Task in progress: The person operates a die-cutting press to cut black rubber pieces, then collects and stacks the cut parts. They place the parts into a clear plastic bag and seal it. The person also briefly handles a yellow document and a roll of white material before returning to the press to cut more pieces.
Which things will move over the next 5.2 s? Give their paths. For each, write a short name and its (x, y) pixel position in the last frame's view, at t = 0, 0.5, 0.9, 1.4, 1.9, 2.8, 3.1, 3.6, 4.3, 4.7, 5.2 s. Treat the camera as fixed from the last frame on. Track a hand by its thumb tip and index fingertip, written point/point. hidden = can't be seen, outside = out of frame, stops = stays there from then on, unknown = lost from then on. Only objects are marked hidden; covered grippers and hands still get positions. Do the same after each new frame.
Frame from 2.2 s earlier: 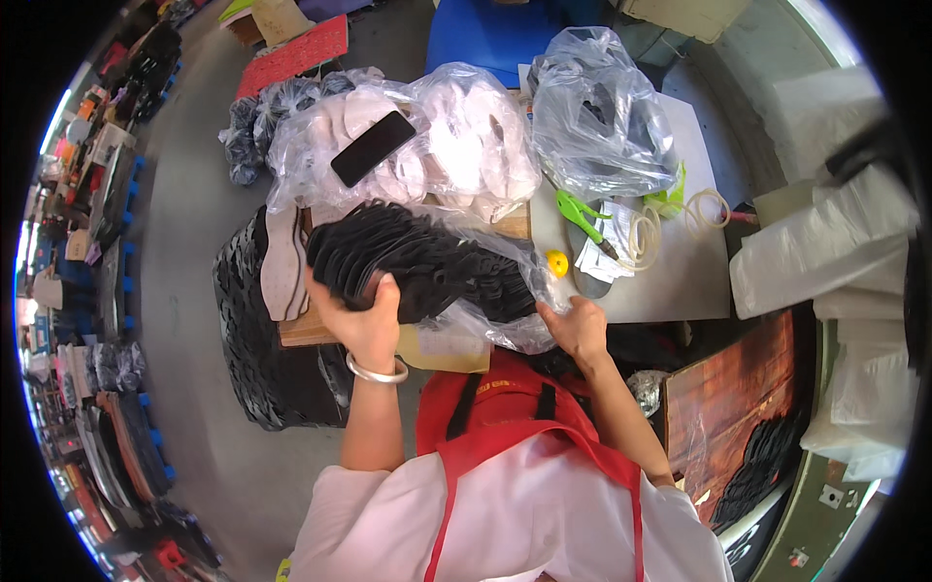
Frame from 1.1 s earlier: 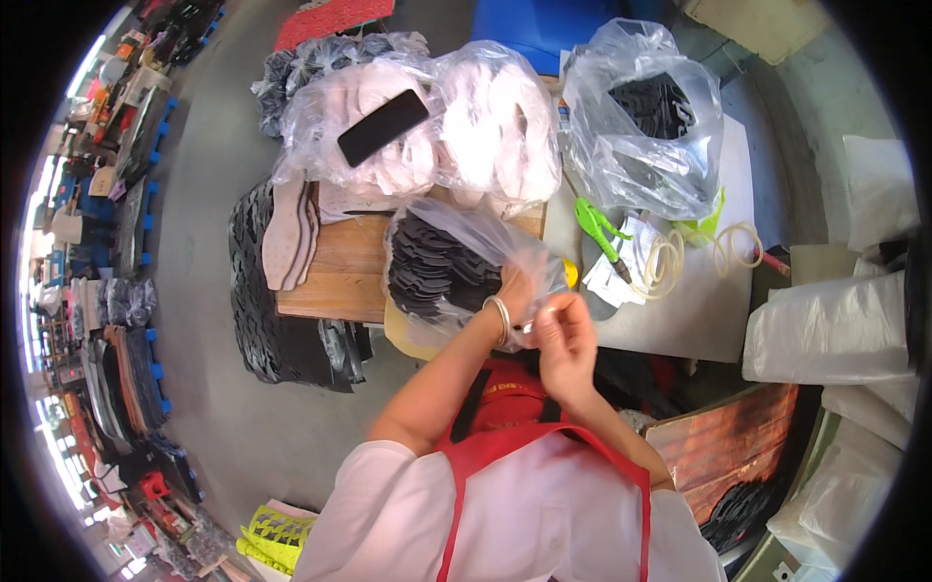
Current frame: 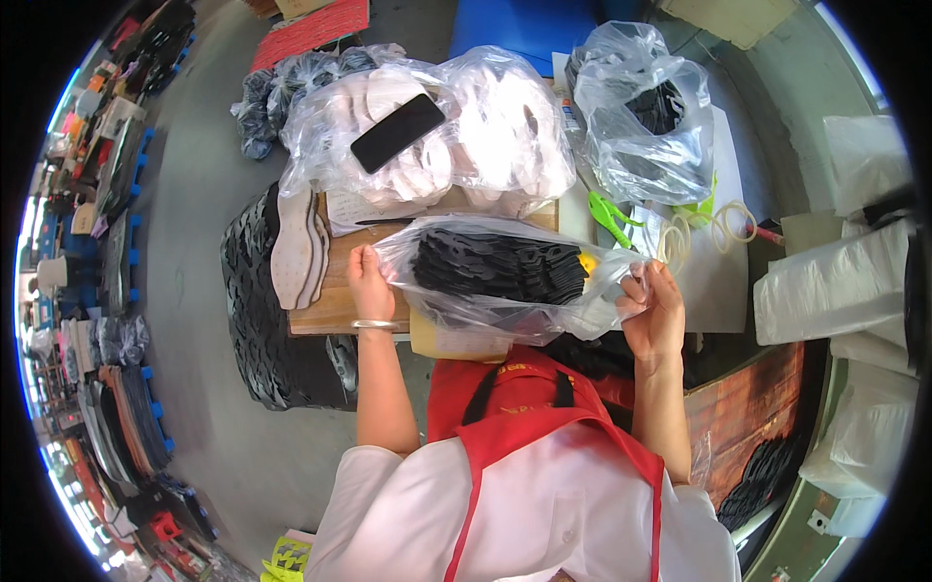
clear plastic bag: (502, 279) (502, 279) (477, 269) (483, 277) (479, 271) (494, 275) (495, 280) (581, 330) stops
left hand: (366, 246)/(374, 248) (438, 292)/(438, 279) (451, 335)/(455, 323) (422, 361)/(418, 350) (412, 311)/(382, 260) (460, 322)/(466, 294) (467, 338)/(472, 314) (659, 413)/(680, 400) (698, 509)/(724, 521) (721, 515)/(734, 520) (741, 503)/(765, 507)
right hand: (654, 265)/(652, 267) (632, 279)/(628, 281) (497, 312)/(483, 281) (476, 318)/(458, 301) (478, 301)/(475, 292) (544, 368)/(550, 329) (555, 382)/(554, 361) (702, 471)/(712, 466) (697, 541)/(700, 527) (688, 544)/(695, 538) (672, 542)/(680, 537)

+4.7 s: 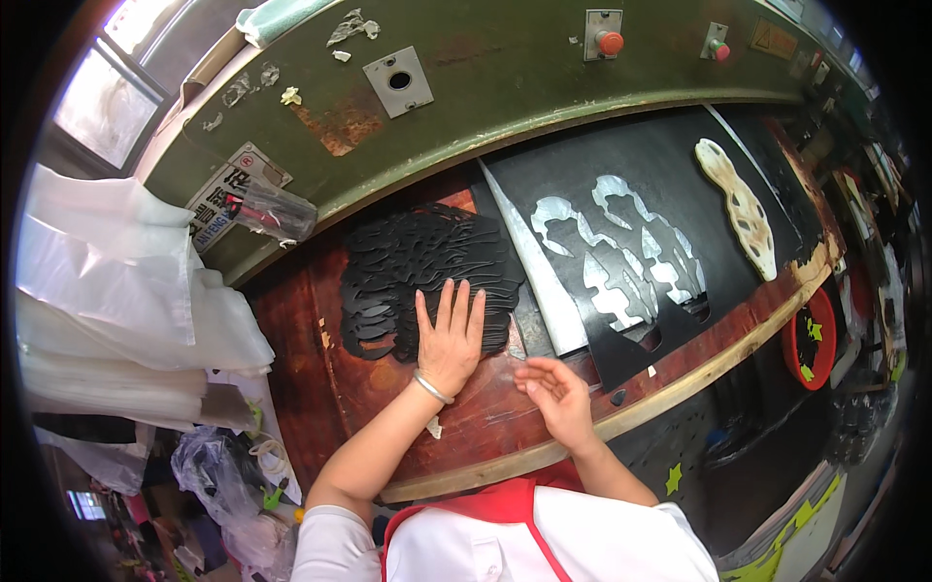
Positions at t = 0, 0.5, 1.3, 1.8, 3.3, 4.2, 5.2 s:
clear plastic bag: (292, 567) (292, 567) (292, 567) (292, 567) (316, 571) (320, 570) outside
stack of black rubber cutouts: (430, 279) (431, 245) (414, 309) (408, 385) outside outside outside
left hand: (476, 328)/(481, 295) (470, 270)/(476, 195) (438, 360)/(436, 328) (454, 420)/(389, 396) outside outside outside
right hand: (527, 384)/(525, 359) (532, 403)/(531, 382) (524, 381)/(533, 345) (504, 334)/(446, 311) (326, 572)/(324, 569) (277, 556)/(277, 543) (291, 571)/(284, 558)

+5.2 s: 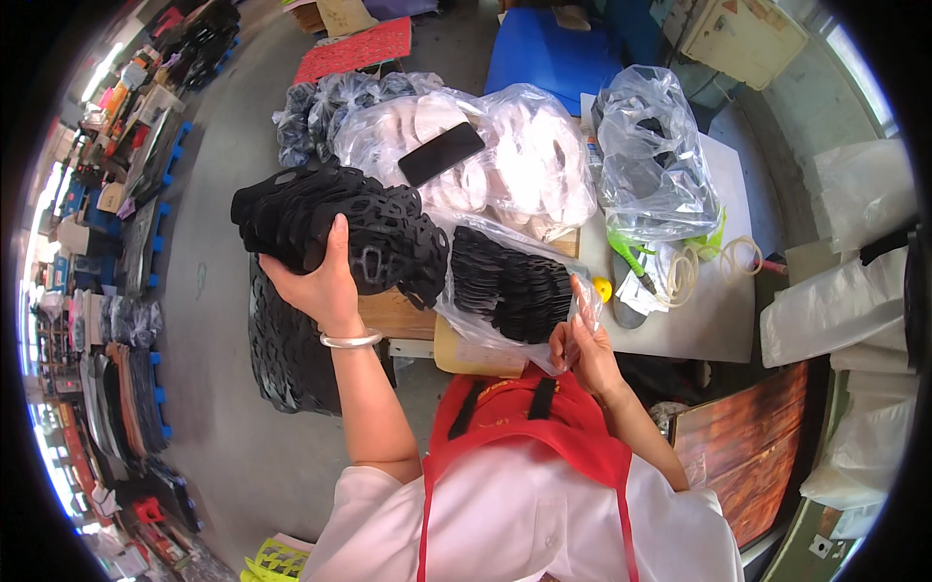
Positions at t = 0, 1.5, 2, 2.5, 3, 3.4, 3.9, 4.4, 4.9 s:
clear plastic bag: (513, 291) (558, 293) (524, 291) (523, 291) (516, 294) (524, 298) (545, 307) (594, 318) (537, 301)
stack of black rubber cutouts: (342, 230) (509, 289) (521, 289) (511, 285) (504, 296) (502, 290) (534, 298) (557, 305) (540, 294)
left hand: (335, 217)/(273, 223) (579, 328)/(576, 299) (429, 270)/(426, 266) (426, 275)/(424, 281) (384, 250)/(390, 252) (419, 212)/(423, 211) (375, 271)/(384, 236) (479, 322)/(492, 255) (405, 248)/(405, 201)
right hand: (575, 316)/(574, 279) (641, 333)/(629, 261) (643, 310)/(643, 272) (523, 332)/(524, 320) (520, 337)/(516, 326) (518, 331)/(516, 322) (655, 297)/(638, 297) (676, 340)/(684, 343) (644, 300)/(647, 295)

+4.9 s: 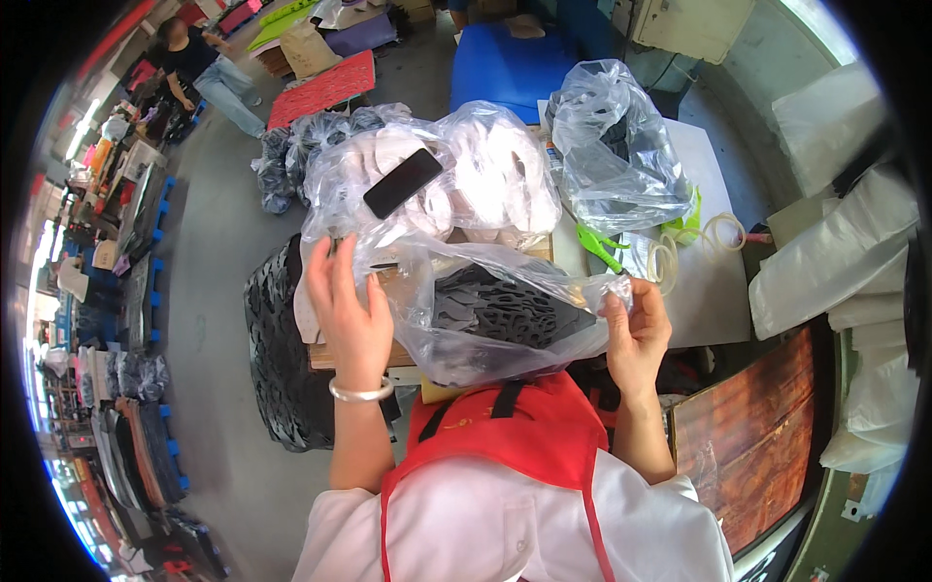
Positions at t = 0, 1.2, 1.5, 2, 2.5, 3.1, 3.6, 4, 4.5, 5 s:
clear plastic bag: (492, 313) (537, 293) (520, 298) (529, 308) (545, 320) (559, 301) (565, 308) (558, 319) (509, 327) (497, 326)
stack of black rubber cutouts: (502, 306) (508, 299) (496, 313) (519, 308) (524, 335) (530, 310) (532, 317) (529, 338) stops
left hand: (363, 279)/(354, 235) (451, 266)/(457, 258) (439, 274)/(454, 256) (504, 286)/(509, 281) (539, 323)/(544, 305) (519, 266)/(521, 262) (509, 269)/(507, 269) (503, 264)/(507, 255) (527, 282)/(536, 272) (513, 273)/(528, 268)
right hand: (610, 295)/(613, 290) (613, 331)/(611, 327) (600, 341)/(604, 327) (637, 332)/(638, 321) (633, 342)/(640, 334) (638, 330)/(644, 318) (642, 340)/(648, 333) (627, 350)/(639, 339) (614, 374)/(639, 356) (532, 316)/(542, 292)

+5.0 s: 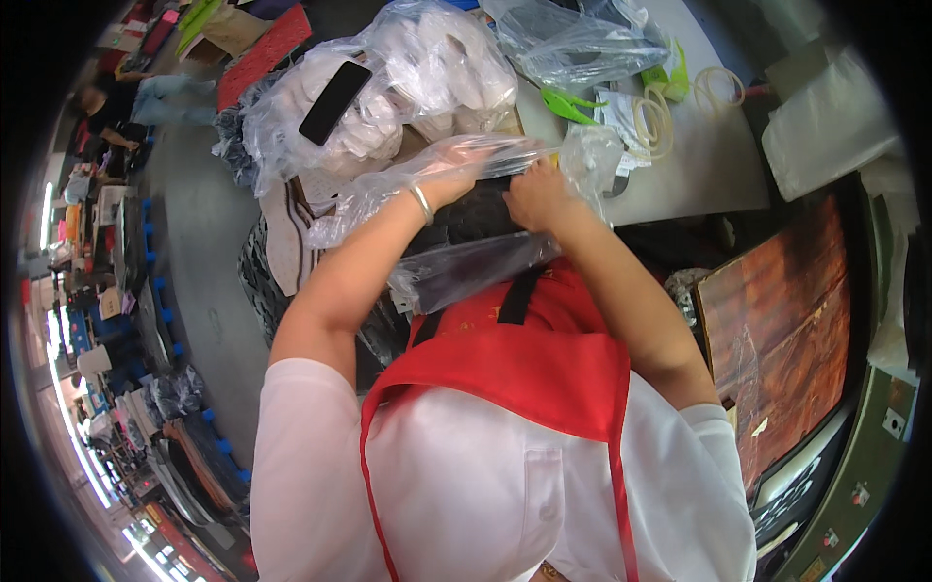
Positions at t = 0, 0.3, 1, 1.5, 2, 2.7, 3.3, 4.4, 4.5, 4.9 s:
stack of black rubber cutouts: (478, 226) (478, 226) (478, 226) (478, 226) (451, 225) (466, 217) (484, 206) stops
few black lattice rubber pieces: hidden hidden hidden (397, 175) (350, 135) (283, 216) (250, 46) (408, 198) (434, 207) (479, 222)
left hand: (480, 159)/(497, 149) (477, 180)/(495, 167) (467, 190)/(486, 177) (353, 190)/(358, 167) (295, 159)/(309, 144) (136, 155)/(188, 132) (167, 26)/(192, 15) (380, 201)/(399, 180) (415, 204)/(428, 188) (539, 228)/(549, 203)
right hand: (512, 201)/(519, 173) (514, 165)/(518, 147) (521, 185)/(520, 172) (487, 115)/(486, 132) (448, 207)/(448, 186) (474, 242)/(482, 228) (561, 197)/(619, 139) (600, 229)/(609, 195) (601, 229)/(610, 195) (616, 219)/(617, 186)

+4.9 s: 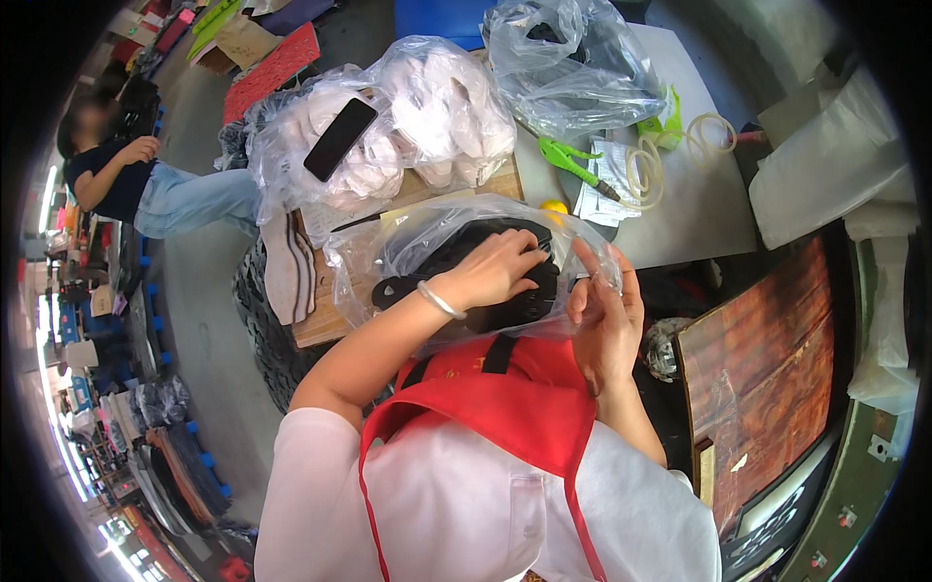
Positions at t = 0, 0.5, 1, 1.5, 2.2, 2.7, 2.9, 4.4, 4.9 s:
clear plastic bag: (466, 269) (460, 265) (457, 263) (469, 268) (465, 268) (464, 252) (458, 250) (458, 245) (460, 257)
few black lattice rubber pieces: hidden hidden hidden hidden hidden (504, 207) (490, 211) (487, 216) (431, 237)
left hand: (530, 277)/(540, 253) (402, 250)/(408, 237) (442, 250)/(432, 245) (442, 199)/(448, 187) (450, 220)/(461, 200) (472, 209)/(469, 195) (485, 205)/(477, 193) (471, 208)/(484, 198) (356, 226)/(378, 219)
right hand: (602, 276)/(605, 244) (631, 259)/(635, 214) (609, 272)/(612, 214) (621, 252)/(620, 194) (619, 242)/(617, 194) (482, 266)/(476, 246) (505, 236)/(517, 208) (508, 235)/(523, 207) (493, 228)/(502, 203)

